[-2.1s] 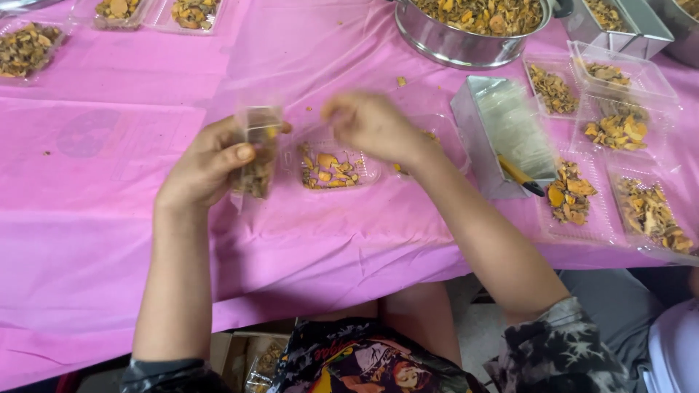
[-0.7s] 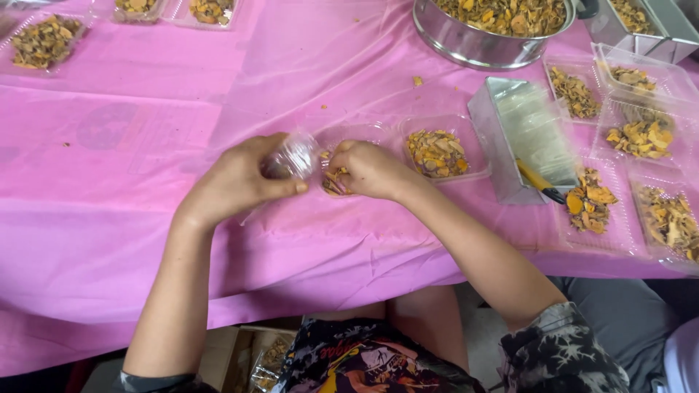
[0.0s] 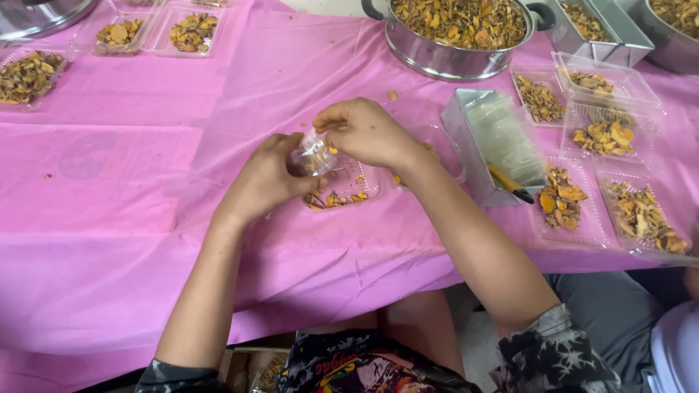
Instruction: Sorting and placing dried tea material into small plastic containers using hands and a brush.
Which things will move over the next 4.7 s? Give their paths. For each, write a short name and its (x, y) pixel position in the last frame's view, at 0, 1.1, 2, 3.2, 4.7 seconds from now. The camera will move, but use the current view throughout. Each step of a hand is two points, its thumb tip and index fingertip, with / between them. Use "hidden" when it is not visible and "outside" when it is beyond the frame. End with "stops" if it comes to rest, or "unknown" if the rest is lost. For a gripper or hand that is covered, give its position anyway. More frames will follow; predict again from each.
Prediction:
small clear zip bag of dried tea: (311, 156) (289, 200) (270, 208) (310, 165) (283, 196)
left hand: (322, 188)/(302, 139) (294, 196)/(305, 187) (247, 203)/(291, 174) (319, 194)/(292, 141) (301, 187)/(299, 174)
right hand: (331, 141)/(312, 128) (328, 186)/(312, 179) (327, 216)/(312, 180) (323, 139)/(321, 112) (329, 202)/(319, 198)

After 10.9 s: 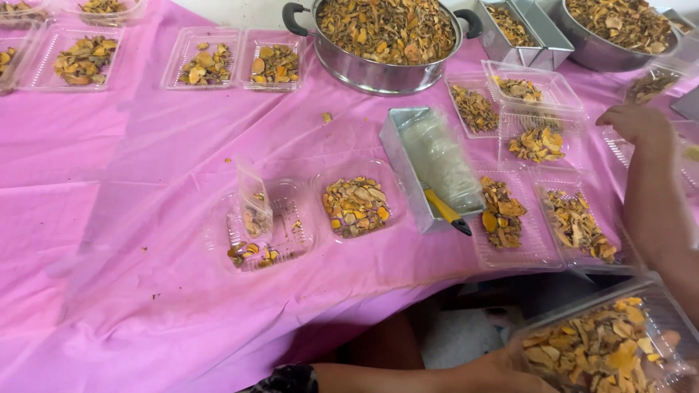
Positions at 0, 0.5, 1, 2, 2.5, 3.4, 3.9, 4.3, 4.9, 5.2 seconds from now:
small clear zip bag of dried tea: (255, 205) (255, 205) (255, 205) (255, 205) (255, 205) (273, 200) (152, 239) (200, 281) (201, 272) (199, 272)
rectangular clear clamshell container of dried tea: (606, 349) (579, 319) (466, 205) (243, 62) (249, 58) (214, 71) stops
right hand: (610, 117)/(596, 122) (659, 113)/(655, 107) unknown

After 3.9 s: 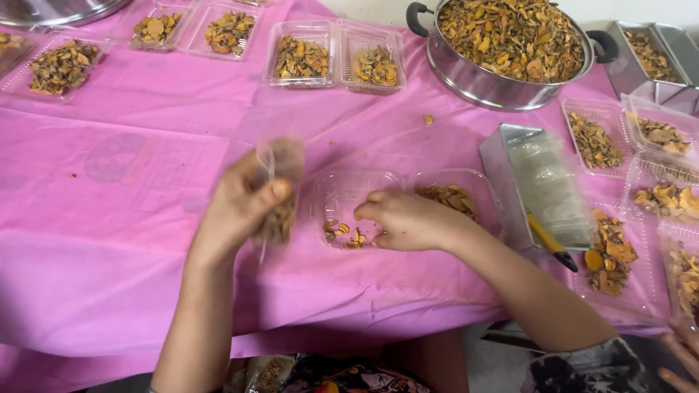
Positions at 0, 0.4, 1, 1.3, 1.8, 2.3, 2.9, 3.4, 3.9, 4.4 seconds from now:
small clear zip bag of dried tea: (277, 194) (298, 241) (297, 234) (296, 233) (297, 232) (290, 232) (320, 142) (305, 167) (309, 194) (325, 148)
left hand: (299, 185)/(300, 164) (306, 219)/(325, 217) (300, 219)/(322, 217) (292, 217)/(317, 218) (295, 216)/(318, 215) (295, 237)/(309, 202) (327, 176)/(318, 119) (331, 180)/(326, 139) (338, 194)/(346, 177) (335, 182)/(324, 121)
right hand: (378, 240)/(363, 221) (347, 241)/(342, 234) (336, 243)/(337, 224) (359, 225)/(346, 211) (345, 230)/(344, 219) (338, 230)/(340, 222) (363, 186)/(354, 175) (371, 182)/(360, 168) (351, 232)/(346, 222) (365, 204)/(356, 204)

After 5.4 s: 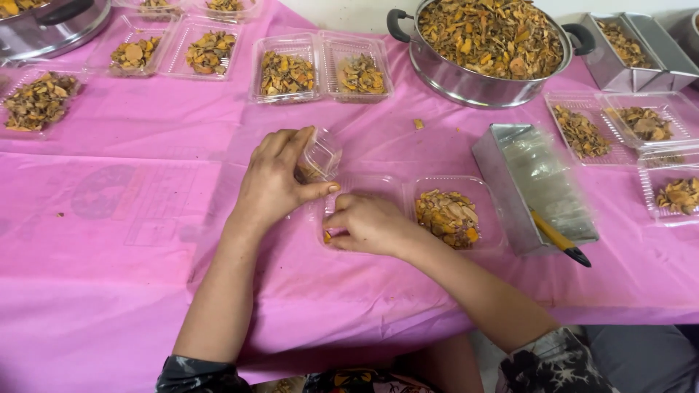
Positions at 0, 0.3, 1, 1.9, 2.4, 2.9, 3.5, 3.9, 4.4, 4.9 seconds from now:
small clear zip bag of dried tea: (316, 159) (315, 157) (321, 162) (327, 164) (372, 146) (383, 159) (401, 158) (466, 73) (464, 82) (464, 82)
rounded clear clamshell container: (408, 213) (408, 213) (408, 213) (408, 213) (408, 213) (408, 213) (408, 213) (408, 213) (398, 196) (374, 179)
left hand: (334, 190)/(310, 128) (333, 190)/(309, 128) (336, 193)/(317, 133) (338, 196)/(315, 131) (373, 147)/(354, 98) (376, 142)/(375, 140) (371, 139)/(370, 120) (342, 152)/(333, 142) (337, 166)/(340, 164) (313, 146)/(316, 139)
right hand: (333, 244)/(331, 231) (330, 235)/(343, 235) (396, 195)/(402, 192) (338, 146)/(335, 136) (384, 123)/(384, 112) (391, 142)/(392, 136) (415, 137)/(413, 130) (488, 61)/(485, 53) (473, 117)/(466, 110) (503, 222)/(504, 208)

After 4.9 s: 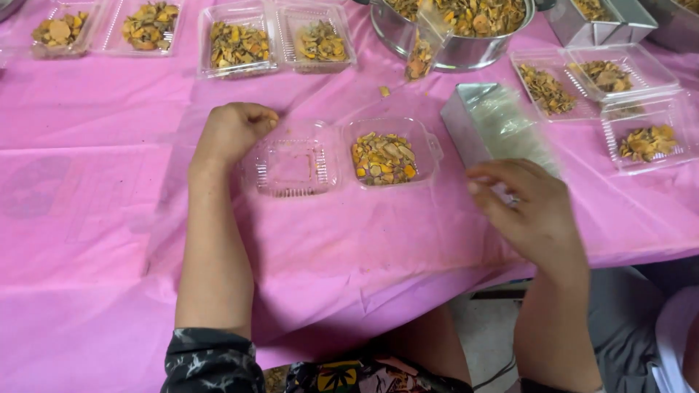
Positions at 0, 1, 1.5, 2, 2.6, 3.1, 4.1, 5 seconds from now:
rounded clear clamshell container: (343, 156) (351, 147) (395, 147) (340, 158) (339, 167) (327, 160) (324, 167) (329, 166)
yellow brush with black tip: (540, 196) (540, 196) (540, 196) (540, 196) (540, 196) (530, 191) (521, 86) (431, 125)
left hand: (276, 126)/(279, 118) (263, 100)/(264, 92) (410, 114)/(401, 56) (288, 78)/(279, 56) (271, 113)/(265, 114) (239, 134)/(250, 116) (376, 149)/(389, 139) (363, 126)/(370, 123)
right hand: (474, 187)/(473, 173) (430, 133)/(421, 114) (432, 136)/(420, 119) (420, 133)/(417, 112) (493, 126)/(501, 105) (546, 208)/(545, 189) (534, 81)/(547, 76) (447, 112)/(446, 115)

